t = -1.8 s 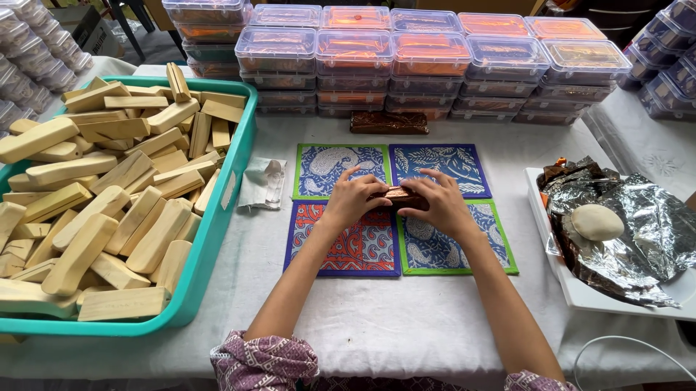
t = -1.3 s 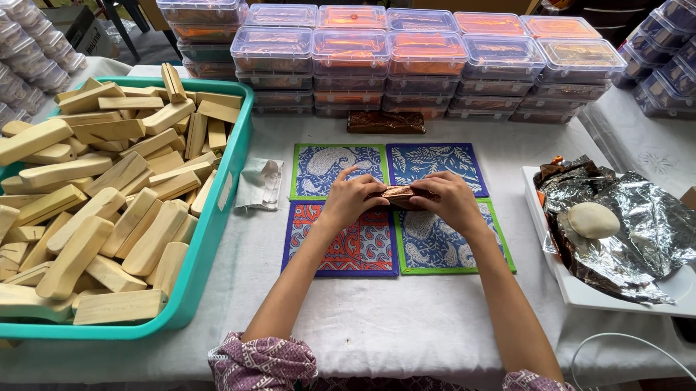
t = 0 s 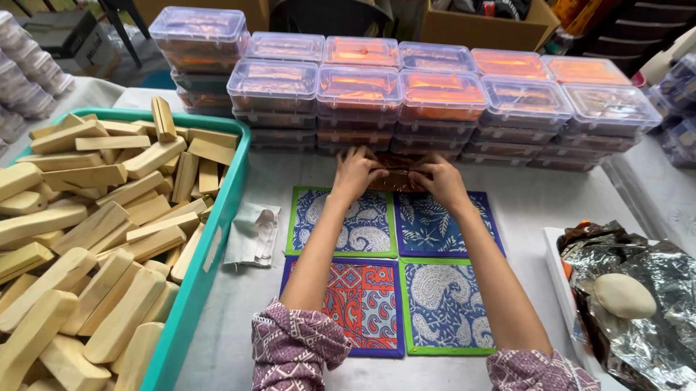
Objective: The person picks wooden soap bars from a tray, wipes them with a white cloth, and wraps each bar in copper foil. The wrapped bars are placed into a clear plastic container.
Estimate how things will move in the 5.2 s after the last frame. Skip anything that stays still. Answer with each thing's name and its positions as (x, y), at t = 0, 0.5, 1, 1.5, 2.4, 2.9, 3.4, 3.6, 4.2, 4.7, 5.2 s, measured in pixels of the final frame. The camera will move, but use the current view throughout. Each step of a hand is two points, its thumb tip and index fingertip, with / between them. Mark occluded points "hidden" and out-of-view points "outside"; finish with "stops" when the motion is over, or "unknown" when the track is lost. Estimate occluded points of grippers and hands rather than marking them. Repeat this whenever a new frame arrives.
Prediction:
clear plastic hinged container: hidden hidden hidden hidden hidden hidden hidden (151, 390) (410, 252) (412, 256) (409, 247)
left hand: (387, 174)/(381, 169) (383, 168)/(372, 165) (388, 178)/(376, 159) (394, 196)/(372, 161) outside unknown
right hand: (412, 176)/(414, 168) (410, 170)/(415, 165) (401, 176)/(409, 158) (401, 189)/(409, 165) (380, 251)/(392, 221) (385, 257)/(396, 227) (385, 253)/(397, 223) (395, 250)/(402, 224) (438, 234)/(441, 213) (438, 265)/(441, 212) (436, 249)/(458, 213)

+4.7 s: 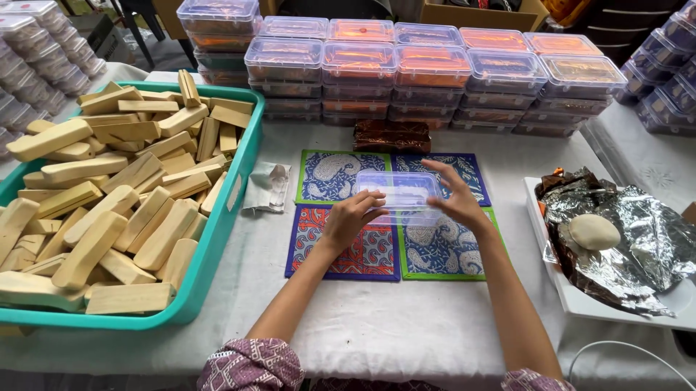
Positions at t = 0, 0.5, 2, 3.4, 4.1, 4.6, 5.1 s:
clear plastic hinged container: (399, 198) (397, 192) (395, 179) stops
white cloth: (266, 188) (266, 188) (259, 185) (404, 206) (397, 212) (373, 214) (417, 211)
left hand: (386, 211)/(382, 202) (385, 148)/(368, 147) (278, 173)/(274, 150) (362, 182)/(363, 167) (360, 180)/(365, 167) (360, 180)/(365, 167) (357, 179)/(360, 164)
right hand: (422, 203)/(424, 162) (422, 199)/(440, 167) (426, 190)/(430, 169) (409, 200)/(404, 190) (406, 214)/(394, 215) (378, 206)/(370, 207) (420, 201)/(416, 206)

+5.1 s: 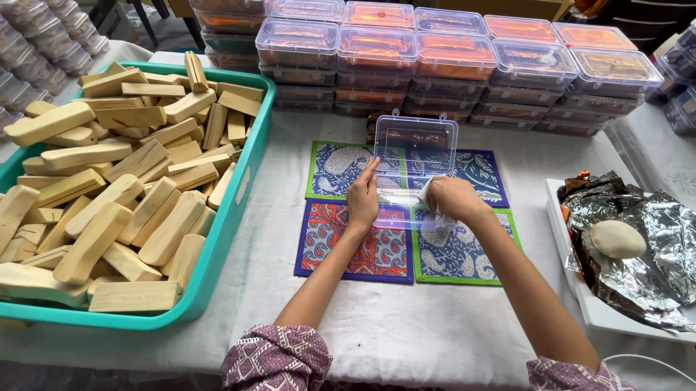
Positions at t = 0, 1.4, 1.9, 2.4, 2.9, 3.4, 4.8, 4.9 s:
copper foil-wrapped bar: (406, 129) (406, 129) (406, 129) (406, 129) (406, 129) (415, 129) (460, 149) (462, 150)
clear plastic hinged container: (414, 178) (414, 168) (417, 176) (420, 178) (427, 175) (430, 165) (425, 177) (425, 177)
white cloth: (434, 212) (423, 191) (301, 180) (289, 183) stops
left hand: (374, 175)/(378, 159) (417, 178)/(414, 153) (307, 172)/(294, 166) (382, 176)/(377, 157) (381, 130)/(379, 118) (391, 143)/(389, 116) (433, 171)/(397, 155) (440, 176)/(406, 158)
right hand: (438, 202)/(433, 207) (432, 184)/(429, 179) (447, 195)/(448, 170) (453, 184)/(453, 164) (462, 186)/(459, 158) (462, 183)/(460, 160) (453, 169)/(443, 164) (456, 168)/(447, 165)

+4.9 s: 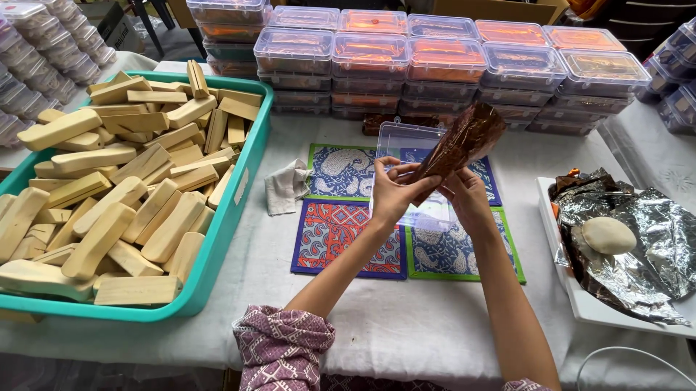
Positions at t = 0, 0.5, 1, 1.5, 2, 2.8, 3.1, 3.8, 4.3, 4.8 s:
copper foil-wrapped bar: (455, 152) (445, 149) (415, 172) (413, 197) (415, 206) (412, 206) (410, 209) (422, 213) (422, 213) (417, 213)
left hand: (433, 178)/(400, 161) (431, 181)/(418, 161) (421, 172)/(410, 171) (383, 170)/(376, 171) (412, 215)/(412, 179) (403, 209)/(401, 184) (393, 201)/(397, 184) (428, 229)/(421, 205) stops
right hand: (450, 171)/(441, 168) (458, 168)/(457, 168) (441, 178)/(441, 175) (434, 196)/(434, 189) (432, 204)/(430, 198) (431, 205)/(428, 198) (431, 200)/(428, 189) (447, 206)/(441, 199) (450, 214)/(443, 192) (434, 208)/(429, 197)

